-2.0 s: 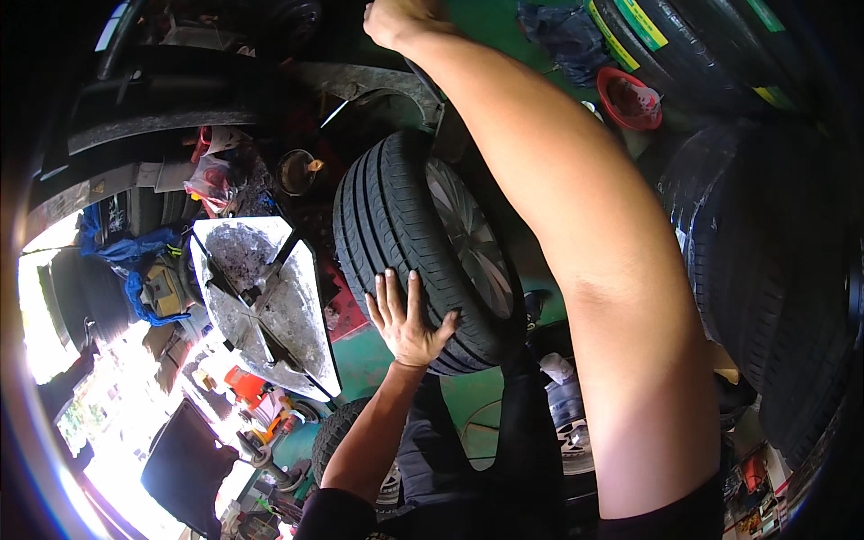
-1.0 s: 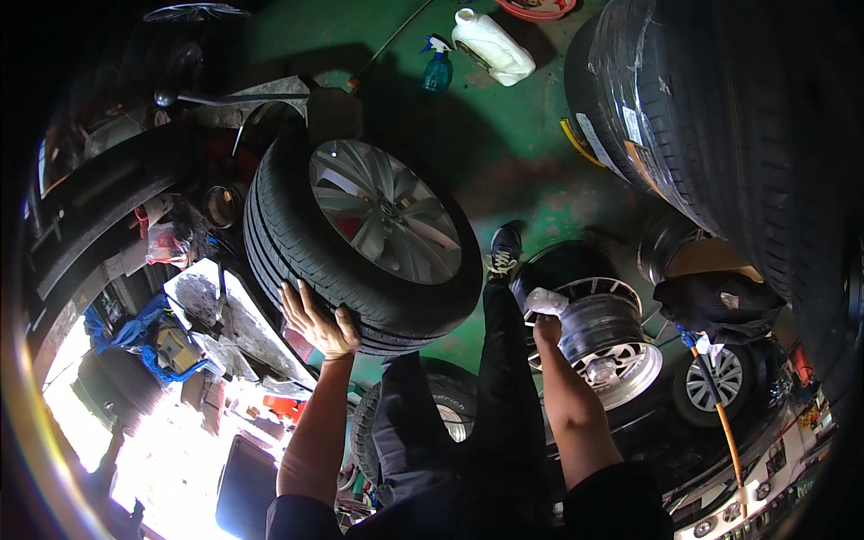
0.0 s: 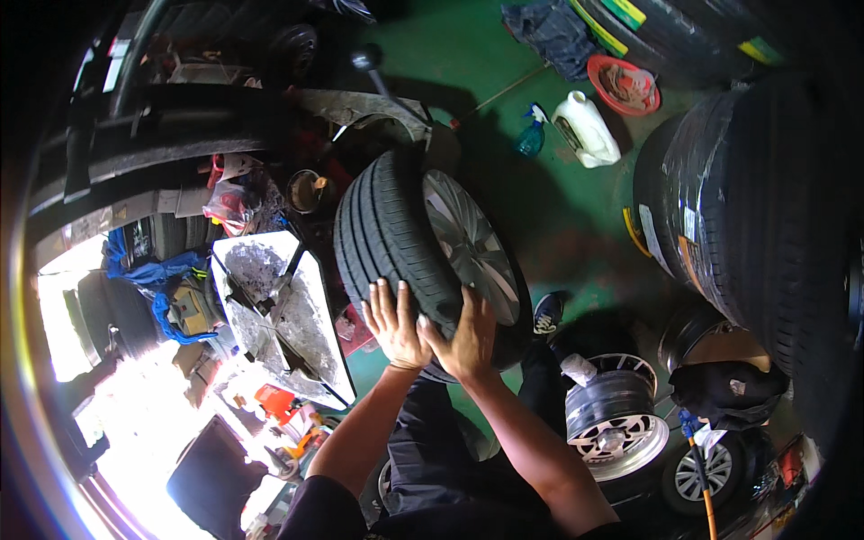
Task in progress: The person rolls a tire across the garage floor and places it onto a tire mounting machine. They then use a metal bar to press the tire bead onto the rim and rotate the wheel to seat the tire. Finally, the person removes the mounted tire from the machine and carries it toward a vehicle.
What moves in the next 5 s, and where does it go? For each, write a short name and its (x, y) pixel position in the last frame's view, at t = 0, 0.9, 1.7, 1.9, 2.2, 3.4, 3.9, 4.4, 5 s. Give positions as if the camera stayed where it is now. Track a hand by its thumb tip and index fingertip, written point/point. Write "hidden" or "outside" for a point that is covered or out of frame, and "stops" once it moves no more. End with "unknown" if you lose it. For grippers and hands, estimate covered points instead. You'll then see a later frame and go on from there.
black rubber tire: (412, 256) (449, 288) (487, 340) (420, 331) (278, 347) (265, 331) (267, 326) (263, 328) (256, 334)
silver VW alloy rim: (471, 248) hidden hidden hidden (250, 356) (245, 343) (251, 338) (244, 342) (235, 345)
left hand: (427, 315)/(400, 283) (458, 362)/(427, 348) (447, 417)/(459, 408) (427, 411)/(443, 397) (358, 420)/(378, 410) (259, 382)/(253, 390) (283, 398)/(266, 404) (265, 391)/(248, 394) (270, 404)/(255, 405)
right hand: (424, 320)/(470, 284) (485, 331)/(525, 310) (533, 294)/(517, 284) (386, 289)/(401, 265) (180, 333)/(204, 306) (335, 369)/(364, 362) (354, 367)/(374, 365) (317, 322)/(356, 295) (245, 247)/(273, 204)

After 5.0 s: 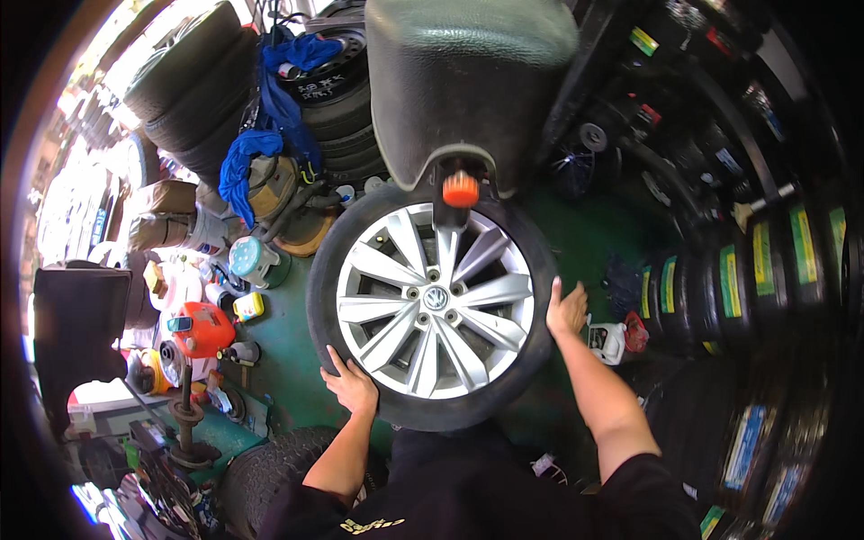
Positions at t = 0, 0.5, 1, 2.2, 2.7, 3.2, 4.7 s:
black rubber tire: (432, 305) (441, 296) stops
tire changer mounting arm with orange button: (460, 162) (460, 162) (480, 95) (471, 100) (452, 127) hidden (488, 71)
left hand: (350, 360)/(325, 346) (346, 191)/(391, 153) (479, 98)/(475, 107) (373, 121)/(458, 107) (491, 81)/(387, 52) unknown
right hand: (555, 281)/(580, 283) outside outside outside (534, 340)/(528, 346) (493, 360)/(493, 362) (482, 214)/(498, 198)

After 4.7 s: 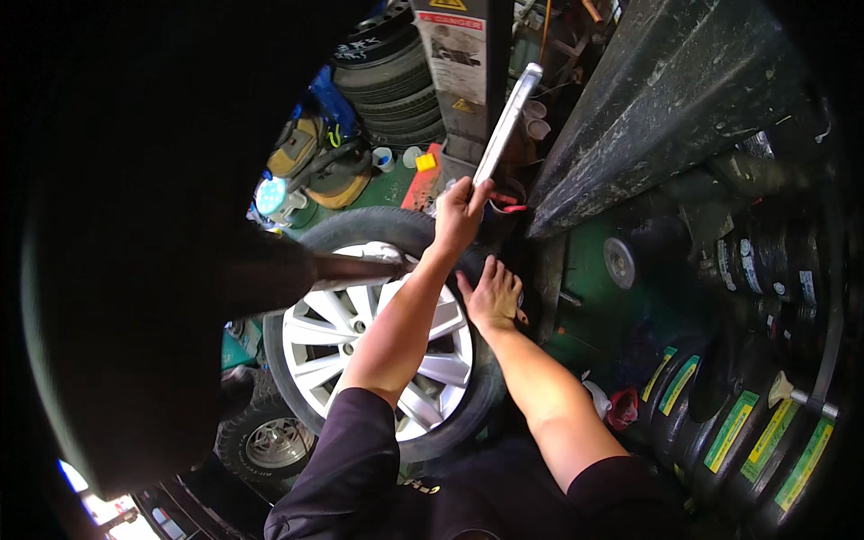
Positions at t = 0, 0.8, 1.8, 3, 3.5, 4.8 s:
black rubber tire: (389, 335) (383, 342) (409, 309) (413, 318) (415, 322) (419, 299)
metal tire lever bar: (497, 142) (504, 209) (441, 365) (316, 454) (334, 468) (305, 480)
left hand: (488, 184)/(475, 201) (298, 330)/(285, 325) (443, 372)/(448, 385) (318, 463)/(327, 470) (329, 466)/(336, 473) (303, 465)/(302, 477)
right hand: (461, 274)/(492, 258) (578, 66)/(562, 91) (491, 384)/(523, 382) (481, 323)/(533, 293) (489, 356)/(543, 348) (527, 348)/(505, 344)

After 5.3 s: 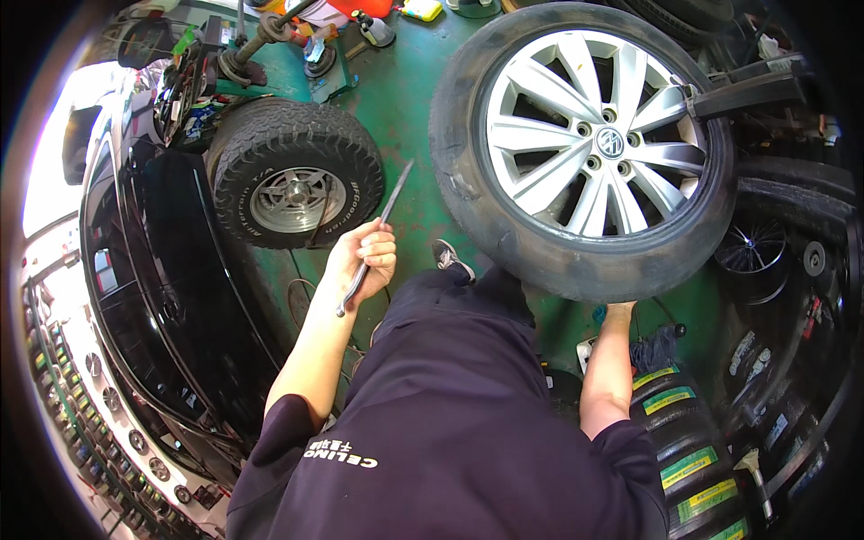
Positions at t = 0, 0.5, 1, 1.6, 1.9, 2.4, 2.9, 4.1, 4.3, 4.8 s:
black rubber tire: (583, 151) (592, 149) (598, 147) (603, 147) (602, 147) (608, 149) (597, 150) (612, 150) (596, 146) (588, 147)
metal tire lever bar: (377, 236) (362, 252) (445, 142) (451, 140) (447, 148) (374, 204) (350, 202) (299, 236) (300, 192) (314, 220)
left hand: (378, 217)/(379, 225) (374, 218)/(360, 233) (452, 118)/(473, 126) (454, 119)/(472, 123) (451, 126)/(458, 133) (385, 211)/(383, 218) (304, 192)/(384, 195) (256, 217)/(314, 205) (301, 199)/(321, 193) (314, 211)/(338, 229)
right hand: (644, 265)/(626, 248) (620, 281)/(609, 255) (652, 282)/(659, 302) (572, 194)/(600, 192) (498, 187)/(506, 187) (503, 175)/(499, 171) (518, 162)/(520, 165) (495, 168)/(524, 184) (504, 166)/(532, 148) (509, 154)/(544, 150)

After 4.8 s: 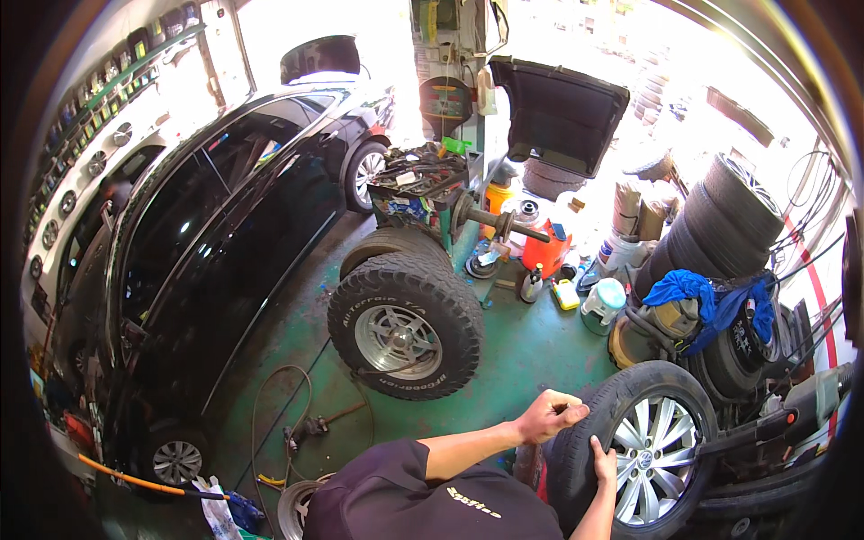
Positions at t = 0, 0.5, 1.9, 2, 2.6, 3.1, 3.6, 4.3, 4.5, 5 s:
black rubber tire: (632, 452) (602, 404) (632, 463) (632, 461) (614, 458) (612, 456) (617, 461) (649, 457) stops
metal tire lever bar: (562, 408) hidden (780, 482) (774, 479) (750, 467) (749, 483) (691, 490) (640, 500) (636, 496) (623, 490)
left hand: (584, 407)/(559, 420) (529, 373)/(502, 391) (798, 466)/(768, 489) (803, 460)/(775, 478) (761, 454)/(741, 469) (753, 497)/(734, 495) (653, 530)/(654, 524) (615, 516)/(615, 507) (610, 508)/(610, 504) (560, 463)/(567, 461)
right hand: (593, 437)/(602, 445) (583, 408)/(600, 412) (551, 481)/(570, 463) (555, 485)/(574, 466) (668, 497)/(658, 494) (688, 494)/(678, 489) (704, 502)/(693, 498) outside (620, 539)/outside (605, 529)/outside

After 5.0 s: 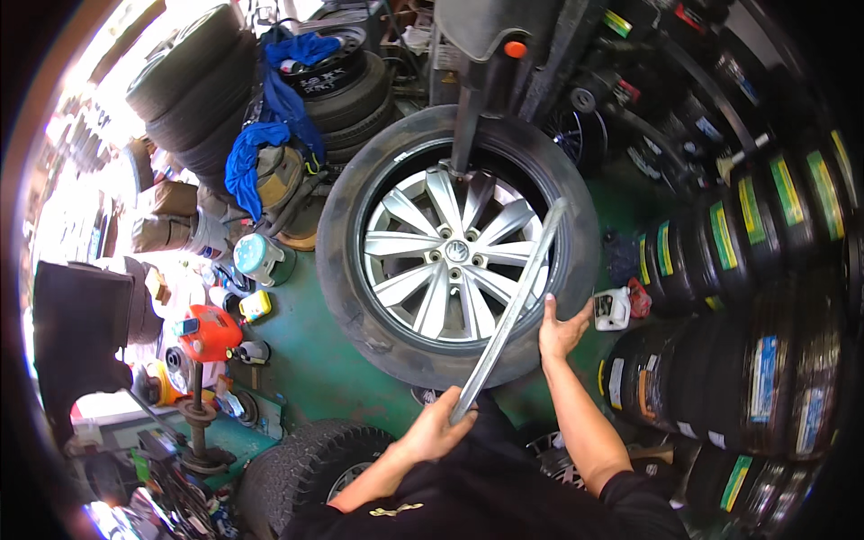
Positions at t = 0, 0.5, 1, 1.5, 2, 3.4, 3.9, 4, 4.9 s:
black rubber tire: (459, 248) (473, 247) (472, 259) (455, 271) (466, 312) (436, 335) (431, 308) (435, 309) (455, 311)
metal tire lever bar: (512, 310) (570, 359) (494, 392) (504, 383) hidden hidden hidden hidden hidden
left hand: (477, 411)/(473, 398) (543, 381)/(541, 358) (500, 364)/(473, 332) (464, 416)/(438, 370) (451, 421)/(435, 398) (361, 389)/(381, 373) (339, 369)/(367, 353) (344, 365)/(368, 354) (522, 360)/(479, 383)
right hand: (548, 296)/(592, 298) (567, 361)/(553, 365) (498, 368)/(493, 373) (501, 355)/(499, 362) (520, 371)/(513, 375) (455, 426)/(469, 409) (493, 376)/(504, 363) (496, 356)/(505, 344) (561, 287)/(536, 291)

